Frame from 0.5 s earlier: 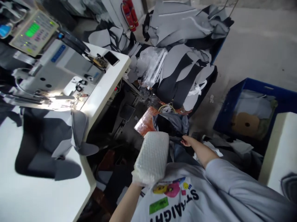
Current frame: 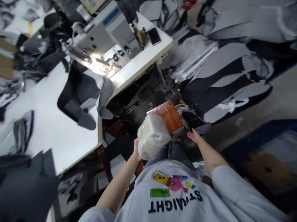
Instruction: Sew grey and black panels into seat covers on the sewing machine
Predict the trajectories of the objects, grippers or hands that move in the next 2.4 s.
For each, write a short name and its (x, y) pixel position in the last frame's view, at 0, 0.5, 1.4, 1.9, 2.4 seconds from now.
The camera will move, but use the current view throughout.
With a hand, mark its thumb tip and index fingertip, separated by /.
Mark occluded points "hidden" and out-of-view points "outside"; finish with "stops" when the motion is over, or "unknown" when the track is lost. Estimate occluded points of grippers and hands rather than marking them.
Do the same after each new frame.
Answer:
bubble wrap: (153, 136) (155, 140) (148, 124) (143, 121) (139, 119)
left hand: (141, 138)/(146, 139) (145, 148)/(145, 140) (139, 127)/(145, 126) unknown
right hand: (190, 128)/(189, 130) (183, 118)/(184, 118) (153, 92)/(151, 92) (107, 57)/(109, 54) unknown

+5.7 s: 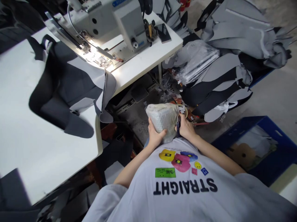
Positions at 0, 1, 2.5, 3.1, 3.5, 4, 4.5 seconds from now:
bubble wrap: (163, 120) (168, 122) (170, 113) (170, 116) (170, 118) (173, 114) (172, 119)
light blue cardboard box: hidden (171, 128) hidden hidden hidden (170, 116) (172, 119)
black-handled scissors: (179, 123) (181, 126) (179, 128) (182, 129) (184, 132) (188, 132) (188, 121)
left hand: (166, 131)/(150, 117) (165, 127)/(167, 115) (167, 124)/(166, 109) (165, 127)/(171, 118) (163, 128)/(169, 118) (170, 128)/(176, 122) (164, 131)/(173, 124)
right hand: (177, 127)/(178, 116) (180, 129)/(178, 121) (176, 123)/(173, 127) (182, 122)/(176, 129) (182, 129)/(178, 133) (188, 130)/(180, 132) (184, 121)/(182, 120)

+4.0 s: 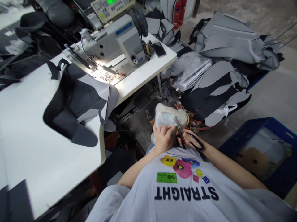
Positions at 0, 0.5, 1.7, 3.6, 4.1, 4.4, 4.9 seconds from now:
bubble wrap: (170, 119) (170, 124) (171, 125) (170, 115) (171, 119) (171, 120) (166, 122)
light blue cardboard box: (168, 121) (170, 124) (170, 127) (168, 123) (167, 126) (167, 127) (159, 116)
black-handled scissors: (185, 135) (185, 125) (197, 121) hidden (187, 114) (190, 115) (185, 112)
left hand: (168, 133)/(174, 127) (163, 136)/(170, 129) (152, 123)/(154, 119) (173, 130)/(158, 111) (174, 140)/(163, 115) (171, 141)/(160, 115) (157, 122)/(162, 110)
right hand: (184, 134)/(177, 136) (180, 125)/(179, 125) (190, 128)/(190, 118) unknown

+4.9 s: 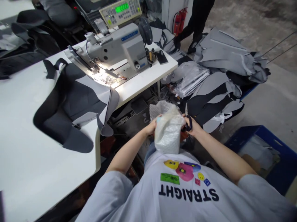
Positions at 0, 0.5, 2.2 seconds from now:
bubble wrap: (168, 128) (173, 134) (163, 129)
light blue cardboard box: (161, 122) (165, 127) (170, 139)
black-handled scissors: (187, 120) (200, 138) (176, 129)
left hand: (160, 128)/(163, 116) (157, 131)/(166, 123) (169, 134)/(169, 129)
right hand: (182, 122)/(185, 118) (192, 137)/(196, 136) (174, 136)/(173, 129)

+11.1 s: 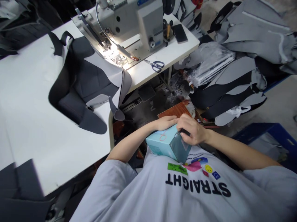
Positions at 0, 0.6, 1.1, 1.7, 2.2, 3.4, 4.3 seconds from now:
left hand: (180, 120)/(179, 124) (179, 120)/(177, 125) (182, 121)/(176, 126) (184, 123)/(175, 126) (181, 121)/(174, 126) (176, 116)/(170, 122) (174, 117)/(175, 121)
right hand: (180, 133)/(178, 133) (176, 135)/(182, 134) (188, 140)/(184, 136) (198, 138)/(194, 143) (205, 141)/(203, 148) (186, 128)/(191, 132) (178, 136)/(173, 126)

